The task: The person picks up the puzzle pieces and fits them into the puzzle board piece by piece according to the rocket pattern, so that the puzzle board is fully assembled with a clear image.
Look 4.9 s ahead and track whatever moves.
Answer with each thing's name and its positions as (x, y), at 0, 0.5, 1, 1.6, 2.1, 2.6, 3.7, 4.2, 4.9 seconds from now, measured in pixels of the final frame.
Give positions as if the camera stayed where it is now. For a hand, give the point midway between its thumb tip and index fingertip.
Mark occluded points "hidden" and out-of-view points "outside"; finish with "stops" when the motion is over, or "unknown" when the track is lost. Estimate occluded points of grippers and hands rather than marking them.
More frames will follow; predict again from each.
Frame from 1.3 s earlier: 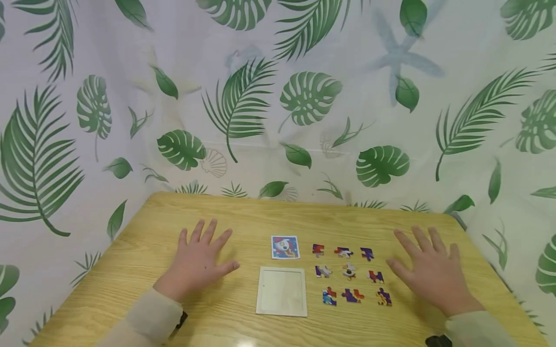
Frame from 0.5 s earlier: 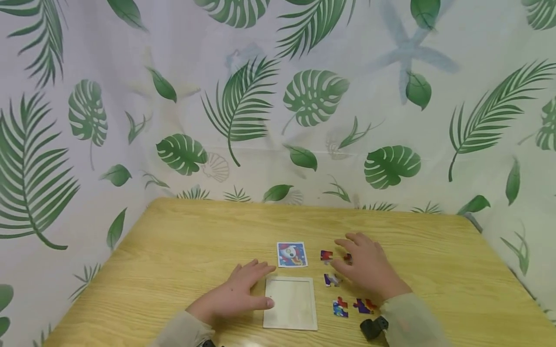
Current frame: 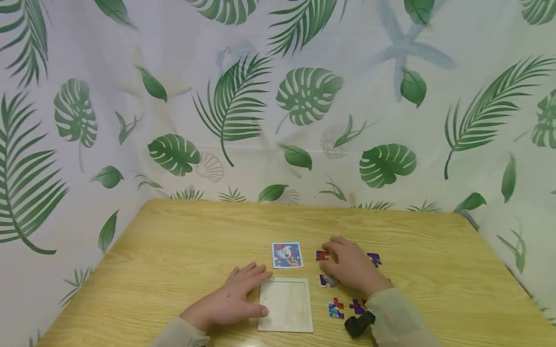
red and purple corner puzzle piece: (322, 255) (322, 255) (317, 254) (276, 292) (278, 288) stops
right hand: (326, 246) (325, 251) (319, 251) (282, 284) (283, 279) (288, 280) (303, 268) (346, 246) (349, 249)

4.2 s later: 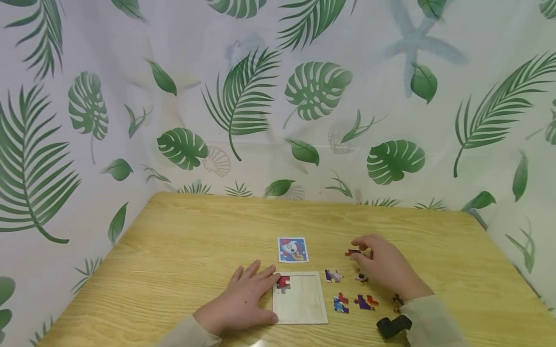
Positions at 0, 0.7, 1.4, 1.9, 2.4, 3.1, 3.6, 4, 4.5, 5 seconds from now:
red, white and purple edge puzzle piece: (354, 254) (355, 254) (356, 253) (352, 253) (313, 272) (295, 280) stops
right hand: (352, 242) (355, 246) (357, 248) (353, 247) (321, 259) (305, 266) (307, 266) (305, 267) stops

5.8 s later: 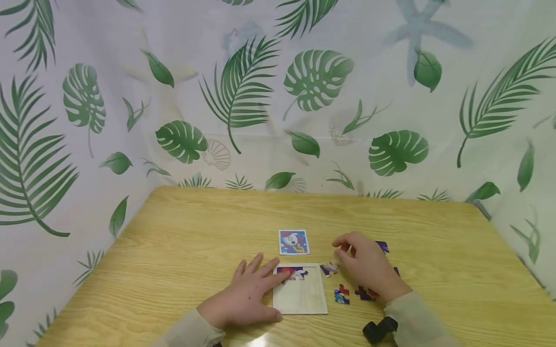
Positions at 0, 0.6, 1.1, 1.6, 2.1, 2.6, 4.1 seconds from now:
purple corner puzzle piece: (383, 247) (383, 247) (382, 247) (379, 246) (327, 257) (312, 272) (310, 273)
right hand: (338, 241) (384, 235) (379, 241) (376, 242) (329, 252) (314, 266) (313, 267)

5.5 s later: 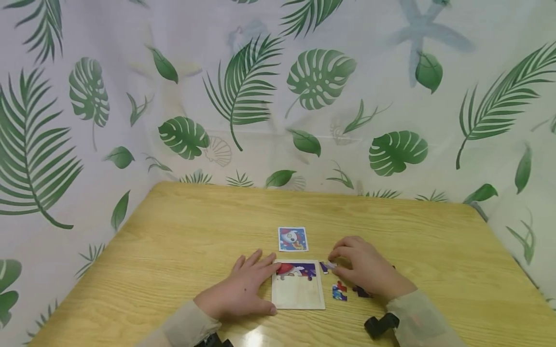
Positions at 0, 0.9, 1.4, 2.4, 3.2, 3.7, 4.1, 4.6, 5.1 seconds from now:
white and purple edge puzzle piece: (328, 266) (313, 267) (284, 280) stops
blue and red corner puzzle piece: (340, 291) (340, 291) (340, 291) (340, 291) (340, 291) (340, 291) (340, 291) (339, 291) (308, 292)
right hand: (334, 258) (320, 260) (296, 274) (295, 274) (296, 274) (302, 268) (335, 270) (340, 282) (312, 282)

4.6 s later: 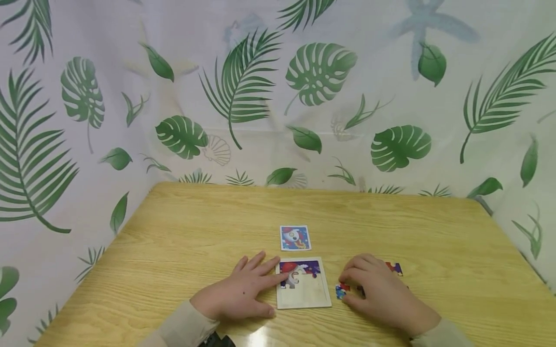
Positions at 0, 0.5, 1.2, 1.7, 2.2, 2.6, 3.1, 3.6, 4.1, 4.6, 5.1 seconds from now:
blue and red corner puzzle piece: (342, 290) (311, 292) (289, 290) (289, 295) stops
right hand: (343, 281) (315, 282) (297, 280) (301, 282) (301, 283) (302, 278) (347, 251) (364, 253) stops

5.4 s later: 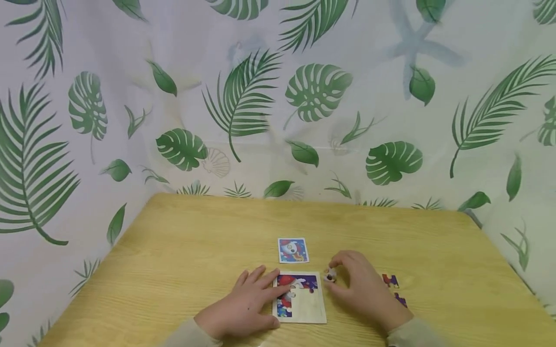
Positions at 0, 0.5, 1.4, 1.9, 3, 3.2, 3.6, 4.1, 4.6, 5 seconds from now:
white center puzzle piece with black spot: (331, 277) (299, 294) (296, 292) stops
purple and orange edge puzzle piece: (367, 300) (367, 300) (367, 300) (367, 300) (365, 299) (365, 297) (356, 298) (303, 300) (298, 301) (298, 304)
right hand: (333, 265) (303, 285) (302, 284) (304, 281) (361, 287) (364, 290) (356, 291) (310, 293) stops

